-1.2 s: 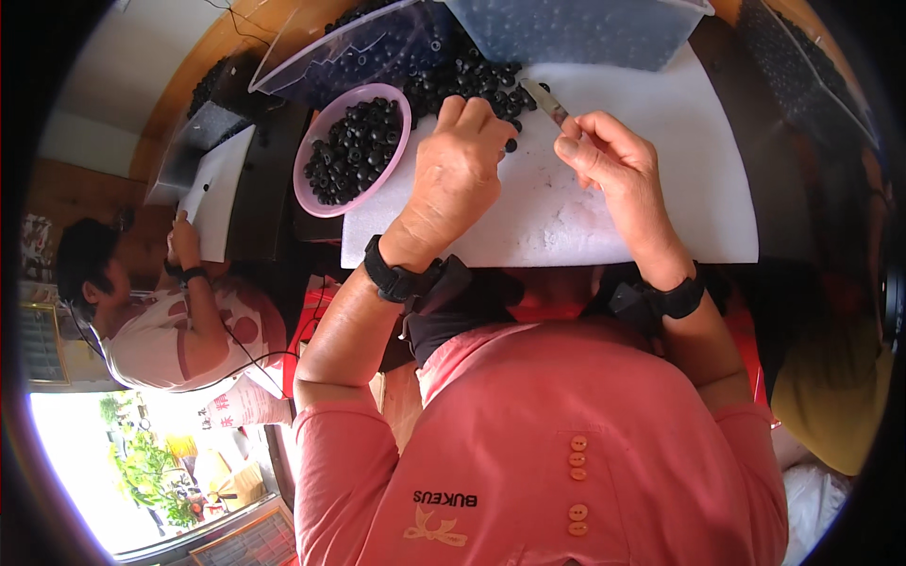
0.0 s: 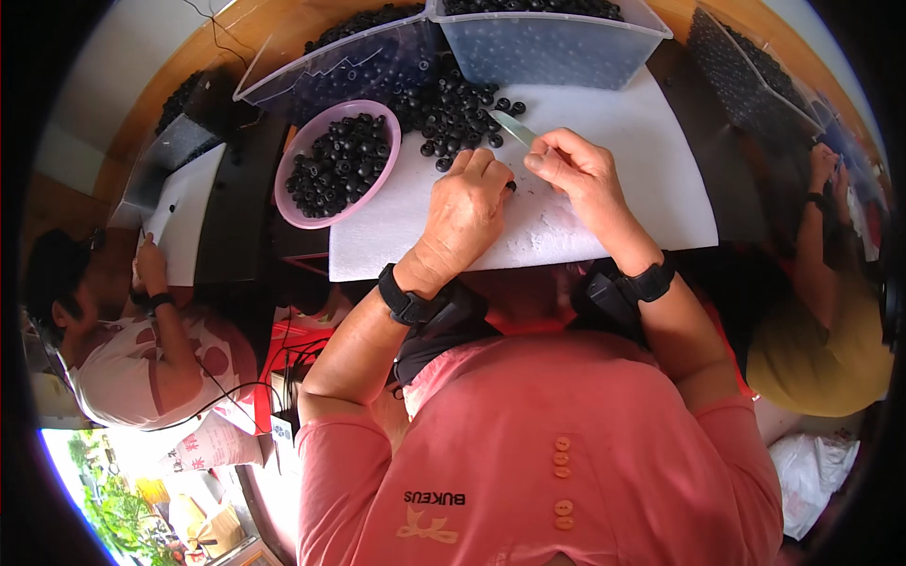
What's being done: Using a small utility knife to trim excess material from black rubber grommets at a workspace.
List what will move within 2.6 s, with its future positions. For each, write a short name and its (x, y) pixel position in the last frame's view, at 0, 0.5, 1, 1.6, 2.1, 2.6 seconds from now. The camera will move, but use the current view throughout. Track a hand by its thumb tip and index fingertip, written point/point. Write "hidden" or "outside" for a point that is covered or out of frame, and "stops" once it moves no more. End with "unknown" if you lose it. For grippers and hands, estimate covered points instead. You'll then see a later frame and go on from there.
small utility knife: (521, 133) (508, 117) (496, 132) (496, 145) stops
black rubber grommet: (510, 185) (509, 186) (503, 183) (505, 164) stops
left hand: (501, 188)/(506, 180) (503, 191)/(508, 178) (499, 189)/(499, 177) (493, 160)/(502, 159) unknown
right hand: (529, 159)/(542, 165) (518, 134)/(527, 153) (513, 137)/(520, 161) (514, 148)/(523, 170) (518, 156)/(528, 172) (520, 154)/(526, 169)

